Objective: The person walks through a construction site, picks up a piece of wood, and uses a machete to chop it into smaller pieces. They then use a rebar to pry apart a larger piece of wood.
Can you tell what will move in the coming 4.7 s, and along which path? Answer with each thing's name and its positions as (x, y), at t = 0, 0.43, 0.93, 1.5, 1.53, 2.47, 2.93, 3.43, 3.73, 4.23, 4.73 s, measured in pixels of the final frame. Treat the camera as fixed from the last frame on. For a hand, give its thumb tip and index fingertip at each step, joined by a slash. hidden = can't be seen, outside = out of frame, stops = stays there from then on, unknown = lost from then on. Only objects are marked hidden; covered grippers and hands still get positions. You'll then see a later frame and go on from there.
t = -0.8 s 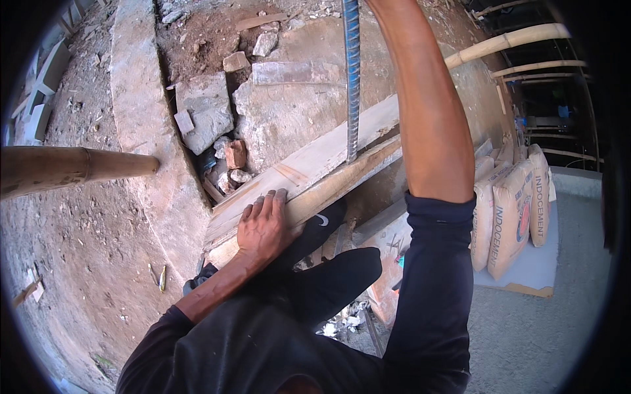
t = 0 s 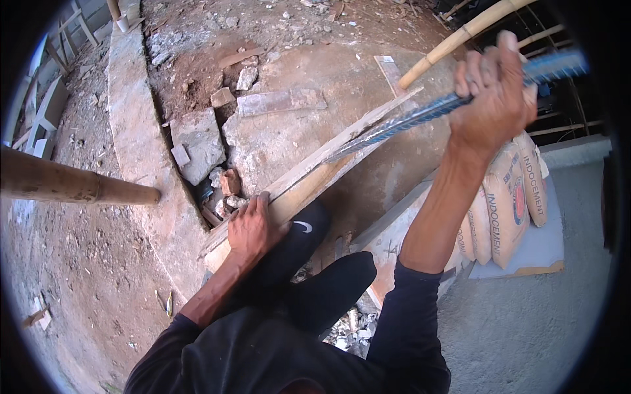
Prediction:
blue rebar crowbar: (458, 99) (436, 212) (454, 200) (426, 87) (429, 100) (461, 154) (430, 176) (411, 201) (438, 205) (420, 140) (406, 175)
long wooden beam: (306, 190) (304, 180) (302, 172) (304, 180) (300, 179) (306, 179) (303, 185) (275, 161) (270, 144) (275, 171) (238, 170)
gray rectangular board: (306, 165) (305, 153) (309, 148) (302, 158) (298, 156) (308, 163) (299, 161) (282, 133) (275, 124) (282, 145) (251, 146)
left hand: (284, 226)/(265, 193) (281, 218)/(258, 181) (278, 212)/(256, 175) (281, 215)/(258, 180) (280, 213)/(256, 179) (290, 218)/(267, 182) (280, 196)/(262, 183) (241, 163)/(229, 153) (230, 151)/(221, 142) (247, 171)/(239, 160) (212, 139)/(209, 134)
right hand: (510, 42)/(502, 76) (519, 249)/(494, 260) (531, 215)/(513, 234) (499, 38)/(488, 43) (509, 59)/(496, 62) (517, 117)/(506, 142) (527, 174)/(505, 201) (466, 218)/(452, 230) (502, 223)/(484, 239) (472, 109)/(469, 134) (455, 163)/(446, 179)

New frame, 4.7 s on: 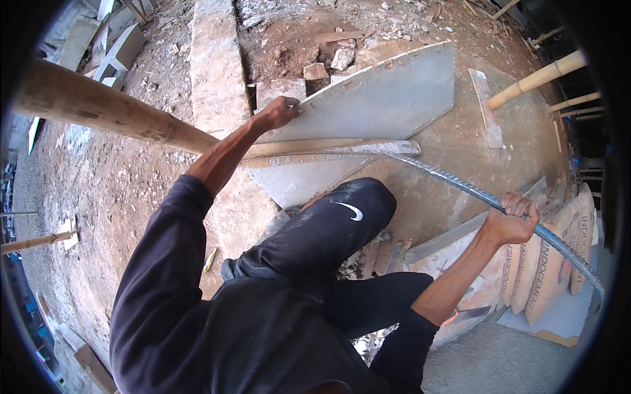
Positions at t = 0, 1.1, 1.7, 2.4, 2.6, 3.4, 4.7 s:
blue rebar crowbar: (488, 199) (504, 219) (491, 162) (477, 145) (485, 149) (470, 250) (463, 262)
long wooden beam: (320, 150) (341, 126) (349, 110) (336, 94) (342, 89) (354, 85) (358, 103)
gray rectangular board: (340, 128) (396, 136) stops
left hand: (299, 113)/(297, 107) (354, 130)/(357, 121) (358, 122)/(355, 113) (346, 105)/(343, 92) (357, 95)/(352, 84) (383, 43)/(376, 55) (334, 175)/(326, 177)
right hand: (534, 201)/(523, 215) (484, 199)/(481, 214) (462, 135)/(457, 144) (436, 122)/(436, 133) (443, 126)/(440, 137) (504, 232)/(495, 246) (515, 281)/(494, 279)

